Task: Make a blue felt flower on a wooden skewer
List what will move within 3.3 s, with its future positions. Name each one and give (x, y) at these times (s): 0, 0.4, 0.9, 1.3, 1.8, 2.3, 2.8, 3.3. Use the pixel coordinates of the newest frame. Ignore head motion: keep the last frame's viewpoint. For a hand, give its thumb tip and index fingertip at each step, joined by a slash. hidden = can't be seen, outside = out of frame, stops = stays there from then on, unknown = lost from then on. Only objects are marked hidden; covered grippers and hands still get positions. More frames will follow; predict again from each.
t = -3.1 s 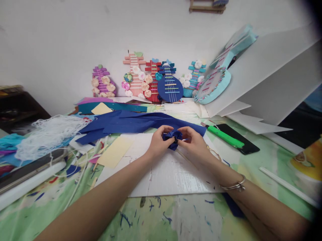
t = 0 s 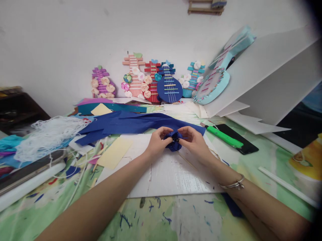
right hand: (179, 140)/(178, 133) (179, 139)/(178, 138) (181, 141)/(180, 142) (181, 139)/(177, 140) (183, 134)/(180, 131) (178, 140)/(177, 134) (179, 143)/(177, 133) (183, 140)/(178, 134)

